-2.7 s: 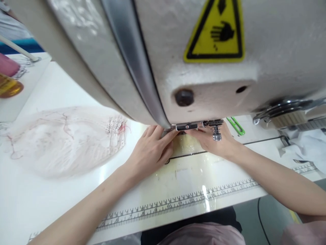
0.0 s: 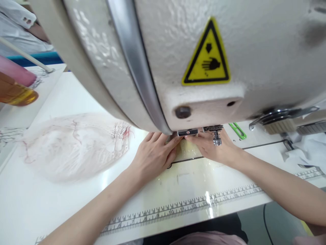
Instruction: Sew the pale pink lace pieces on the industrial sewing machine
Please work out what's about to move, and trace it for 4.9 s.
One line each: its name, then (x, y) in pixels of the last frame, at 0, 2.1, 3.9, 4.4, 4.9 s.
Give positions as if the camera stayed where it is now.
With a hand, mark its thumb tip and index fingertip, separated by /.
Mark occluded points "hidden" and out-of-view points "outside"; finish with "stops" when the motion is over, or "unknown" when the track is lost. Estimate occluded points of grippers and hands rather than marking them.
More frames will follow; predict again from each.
pale pink lace piece: (76, 147) (76, 147) (72, 149) (79, 152) (124, 202)
left hand: (175, 146)/(184, 133) (177, 146)/(180, 132) (102, 150)/(107, 152) (57, 148)/(64, 145) (67, 183)/(83, 168)

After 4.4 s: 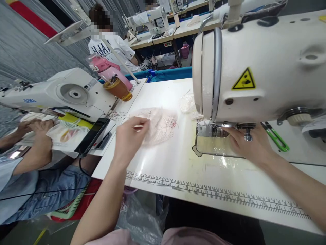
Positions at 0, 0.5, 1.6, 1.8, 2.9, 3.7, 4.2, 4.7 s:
pale pink lace piece: (154, 126) (182, 151) (204, 152) (204, 151) (207, 147) (207, 137) (204, 135) (204, 135)
left hand: (146, 121)/(148, 121) (160, 133)/(164, 129) (212, 147)/(218, 133) (212, 147)/(218, 133) (212, 148)/(217, 140) (205, 148)/(208, 146) (207, 146)/(209, 147) (206, 146)/(206, 147)

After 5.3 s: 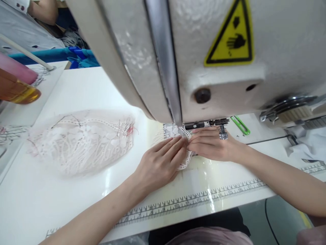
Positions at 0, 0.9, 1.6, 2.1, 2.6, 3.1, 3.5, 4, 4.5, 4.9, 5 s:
pale pink lace piece: (174, 143) (175, 141) (177, 141) (177, 140) (175, 140) (174, 138) (172, 137) stops
left hand: (184, 158)/(188, 149) (183, 154)/(189, 144) (189, 148)/(185, 128) (193, 168)/(192, 140) (184, 156)/(190, 141) (185, 156)/(189, 140) (182, 154)/(183, 147) (174, 150)/(180, 144) (177, 147)/(180, 138) (178, 149)/(186, 135) (178, 149)/(186, 135)
right hand: (195, 147)/(191, 150) (198, 137)/(194, 143) (198, 136)/(197, 141) (198, 138)/(195, 139) (198, 136)/(199, 139) (198, 137)/(199, 140) (195, 142)/(191, 147) (191, 144)/(185, 147) (193, 141)/(186, 145) (198, 137)/(190, 139) (198, 137)/(191, 138)

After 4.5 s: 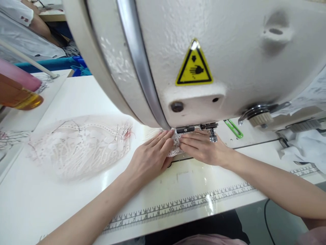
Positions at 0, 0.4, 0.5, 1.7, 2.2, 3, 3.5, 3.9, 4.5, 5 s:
pale pink lace piece: (169, 140) (167, 139) (168, 139) (163, 135) (162, 134) (167, 136) (161, 134) stops
left hand: (172, 150)/(175, 142) (174, 153)/(181, 139) (174, 153)/(181, 139) (173, 149)/(178, 145) (164, 142)/(172, 136) (170, 147)/(173, 149) (171, 149)/(180, 138) (170, 149)/(180, 138) (173, 149)/(180, 137) (175, 149)/(179, 136)
right hand: (189, 145)/(182, 148) (193, 140)/(186, 142) (192, 140)/(186, 142) (191, 140)/(182, 143) (189, 141)/(180, 143) (183, 146)/(179, 142) (185, 145)/(179, 150) (186, 145)/(178, 151) (186, 144)/(181, 149) (190, 141)/(184, 144)

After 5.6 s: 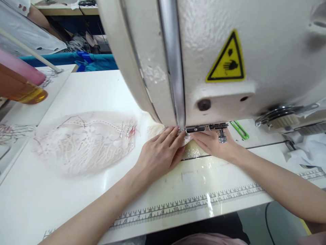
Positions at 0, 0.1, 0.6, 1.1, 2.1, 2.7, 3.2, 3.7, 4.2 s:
left hand: (183, 147)/(185, 134) (184, 146)/(186, 134) (179, 148)/(185, 143) (177, 145)/(184, 141) (183, 146)/(186, 136) (184, 147)/(187, 136) (183, 145)/(187, 135) (183, 148)/(188, 137) (183, 146)/(181, 135)
right hand: (196, 135)/(190, 137) (196, 136)/(188, 136) (197, 137)/(190, 141) (191, 141)/(186, 146) (197, 140)/(187, 143) (202, 137)/(189, 138) (196, 133)/(191, 135) (192, 144)/(190, 136) (188, 146)/(185, 135)

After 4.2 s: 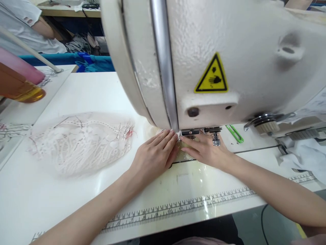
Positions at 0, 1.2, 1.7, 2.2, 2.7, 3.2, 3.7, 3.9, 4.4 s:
pale pink lace piece: (160, 132) (161, 121) (162, 118) (162, 118) hidden hidden hidden hidden hidden
pale pink lace piece: (81, 144) (81, 144) (81, 144) (89, 153) (172, 178) (171, 163) (171, 163) (170, 163) (168, 163)
left hand: (179, 148)/(178, 138) (177, 136)/(175, 124) (119, 138)/(117, 118) (99, 156)/(116, 156) (181, 173)/(185, 160) (183, 152)/(186, 138) (181, 152)/(185, 140) (182, 151)/(184, 138) (180, 150)/(184, 135)
right hand: (185, 149)/(181, 138) (195, 137)/(190, 134) unknown

